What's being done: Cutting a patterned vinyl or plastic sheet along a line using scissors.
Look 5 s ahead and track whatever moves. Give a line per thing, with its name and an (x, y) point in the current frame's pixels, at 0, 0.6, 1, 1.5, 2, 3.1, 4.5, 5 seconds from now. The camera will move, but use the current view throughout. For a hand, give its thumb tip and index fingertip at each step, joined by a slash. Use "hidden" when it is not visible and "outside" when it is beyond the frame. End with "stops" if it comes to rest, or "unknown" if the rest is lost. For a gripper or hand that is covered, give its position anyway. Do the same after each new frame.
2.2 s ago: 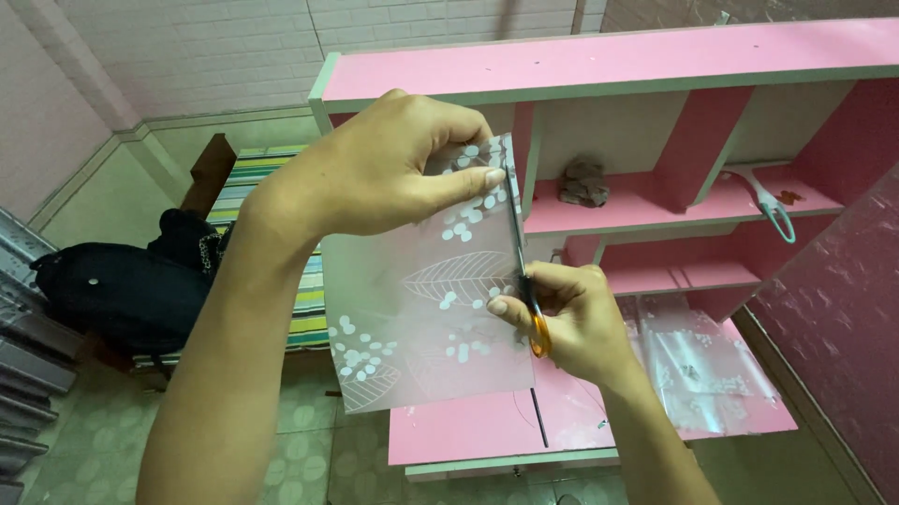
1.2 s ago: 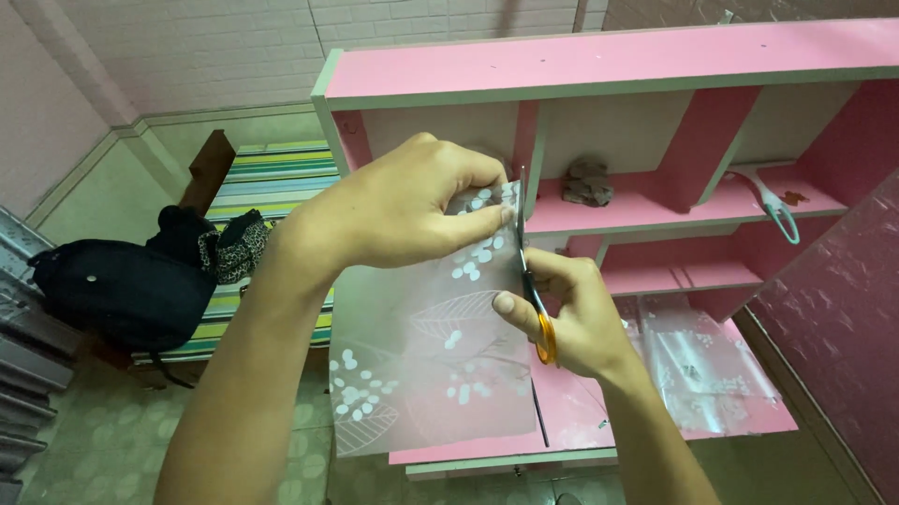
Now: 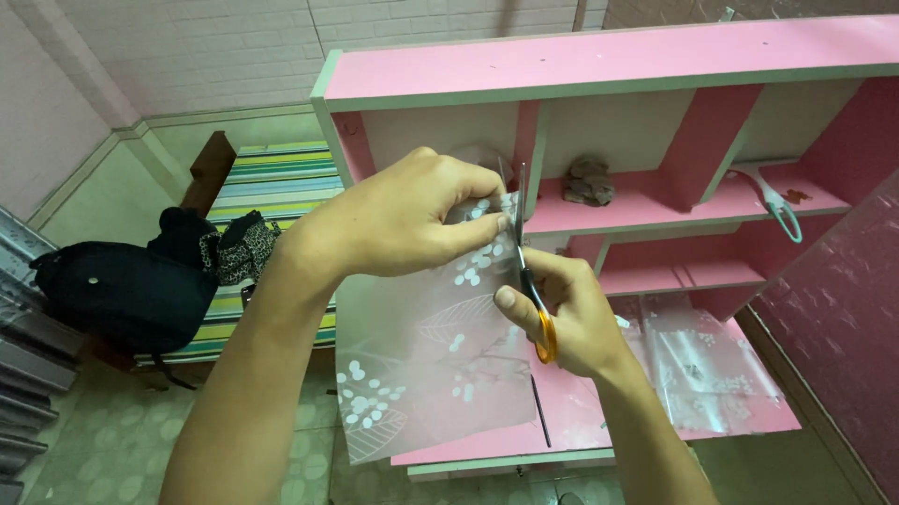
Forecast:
frosted plastic sheet with white leaf pattern: (434, 325) (434, 327) (430, 330) (426, 332) (425, 326) (426, 261) (489, 153) (422, 215)
scissors with orange and black handles: (525, 275) (525, 274) (525, 276) (524, 278) (519, 275) (538, 229) (716, 63) (624, 178)
left hand: (502, 222)/(485, 240) (503, 220)/(489, 239) (500, 223)/(482, 241) (496, 224)/(443, 229) (493, 221)/(443, 230) (379, 182)/(393, 171) (422, 278)/(418, 207) (357, 175)/(375, 167)
right hand: (492, 290)/(525, 308) (494, 292)/(524, 310) (492, 294)/(533, 314) (488, 299)/(542, 319) (486, 295)/(552, 310) (523, 240)/(512, 242) (629, 82)/(662, 55) (569, 188)/(581, 163)

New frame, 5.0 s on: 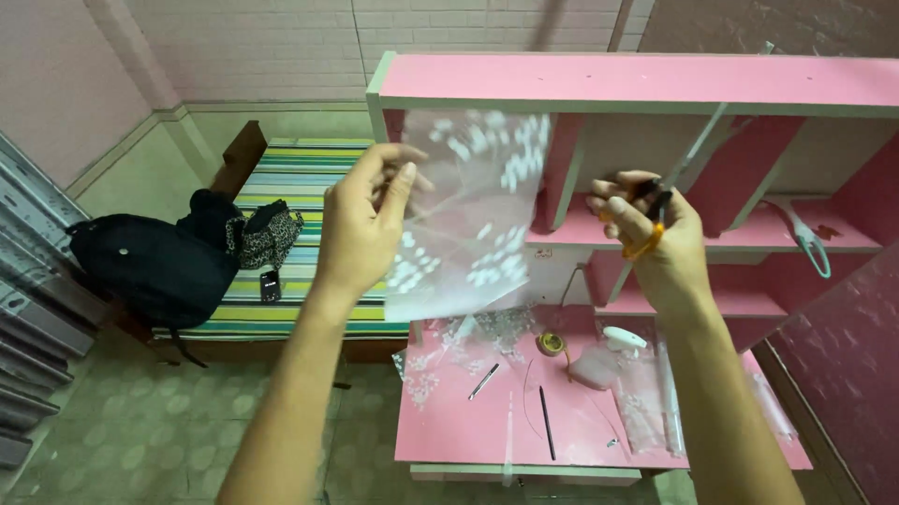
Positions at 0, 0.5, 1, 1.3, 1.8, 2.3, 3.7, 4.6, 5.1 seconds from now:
frosted plastic sheet with white leaf pattern: (466, 210) (480, 249) (469, 165) (436, 172) (440, 186) (451, 209) (445, 207) (437, 186) (432, 184)
scissors with orange and black handles: (663, 194) (585, 163) (630, 146) (632, 162) (517, 277) (517, 270) (509, 266) (510, 273) (509, 275)
left hand: (411, 167)/(428, 161) (454, 173)/(464, 128) (516, 233)/(523, 255) (498, 238)/(513, 256) (489, 212)/(491, 215) (498, 228)/(467, 185) (497, 228)/(467, 193) (497, 217)/(447, 169) (501, 213)/(440, 152)
right hand: (608, 199)/(621, 176) (531, 204)/(549, 170) (556, 158)/(589, 147) (569, 181)/(582, 157) (494, 305)/(479, 263) (497, 302)/(478, 281) (486, 292)/(475, 293) (481, 298)/(477, 293) (480, 302)/(477, 293)

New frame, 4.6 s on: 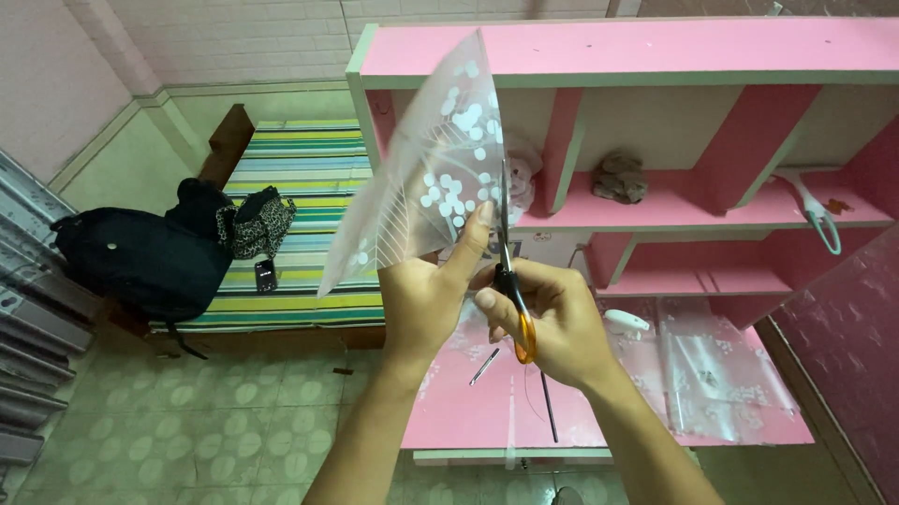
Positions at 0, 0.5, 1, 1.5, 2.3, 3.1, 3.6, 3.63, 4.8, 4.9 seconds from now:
frosted plastic sheet with white leaf pattern: (424, 175) (418, 175) (417, 172) (417, 174) (437, 206) (434, 213) (430, 210) (430, 210) (427, 212) (431, 217)
left hand: (490, 208)/(434, 156) (494, 204)/(425, 138) (494, 199)/(424, 136) (494, 203)/(425, 143) (500, 244)/(435, 181) (504, 250)/(436, 190) (499, 247)/(431, 190) (499, 247)/(432, 190) (512, 247)/(439, 193) (514, 260)/(450, 204)

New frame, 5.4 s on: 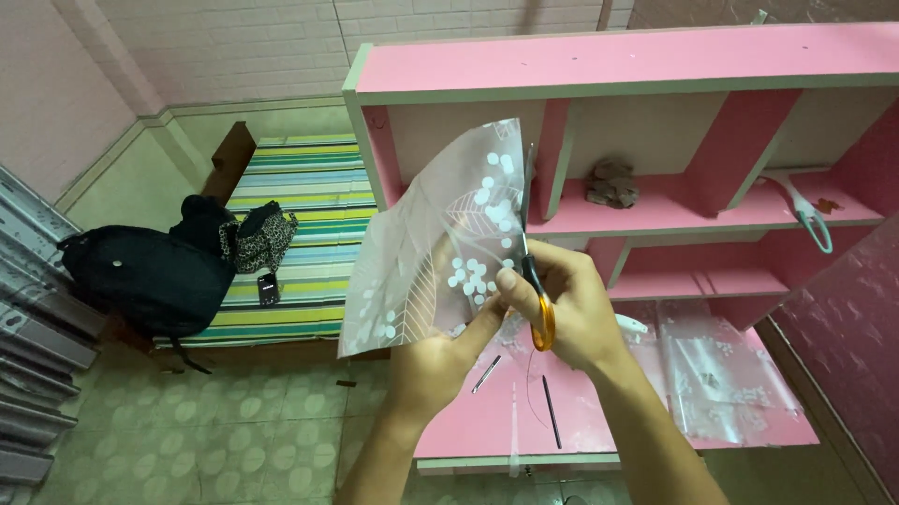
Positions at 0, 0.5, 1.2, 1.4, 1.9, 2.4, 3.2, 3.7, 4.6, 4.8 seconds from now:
frosted plastic sheet with white leaf pattern: (438, 250) (439, 257) (438, 261) (439, 261) (442, 256) (460, 233) (454, 262) (453, 298) (449, 293) (448, 291)
scissors with orange and black handles: (527, 260) (529, 267) (527, 273) (528, 273) (528, 270) (548, 267) (553, 276) (540, 273) (537, 266) (535, 264)
left hand: (504, 297)/(458, 228) (504, 309)/(457, 241) (501, 316)/(455, 246) (501, 315)/(457, 248) (504, 313)/(460, 240) (451, 489)/(452, 432) (502, 174)/(498, 176) (509, 214)/(508, 217) (507, 202)/(503, 211) (507, 198)/(503, 210)
right hand: (496, 272)/(504, 294) (496, 284)/(503, 307) (494, 291)/(506, 318) (495, 292)/(504, 315) (494, 289)/(506, 315) (509, 296)/(542, 309) (521, 304)/(543, 314) (511, 298)/(524, 302) (502, 288)/(538, 302) (500, 284)/(539, 301)

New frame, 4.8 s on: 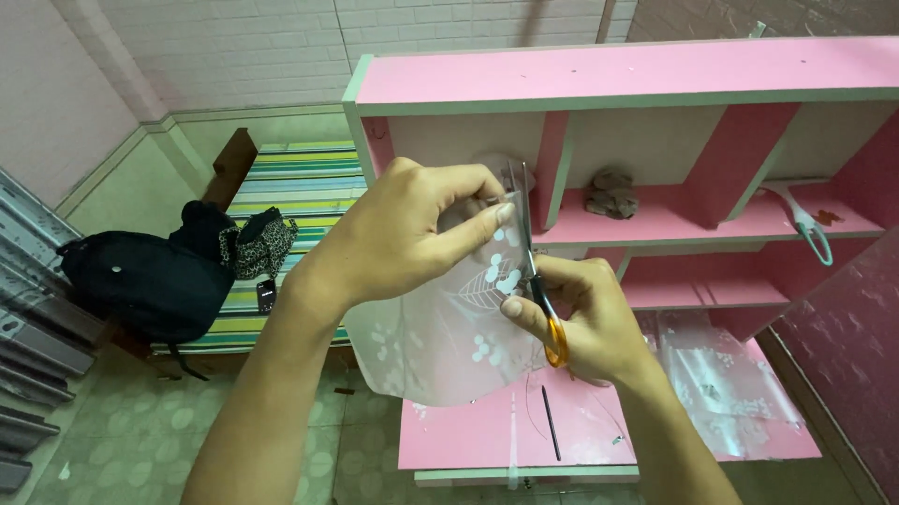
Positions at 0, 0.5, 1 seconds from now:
right hand: (499, 300)/(539, 318) (495, 298)/(546, 316) (495, 299)/(559, 314)

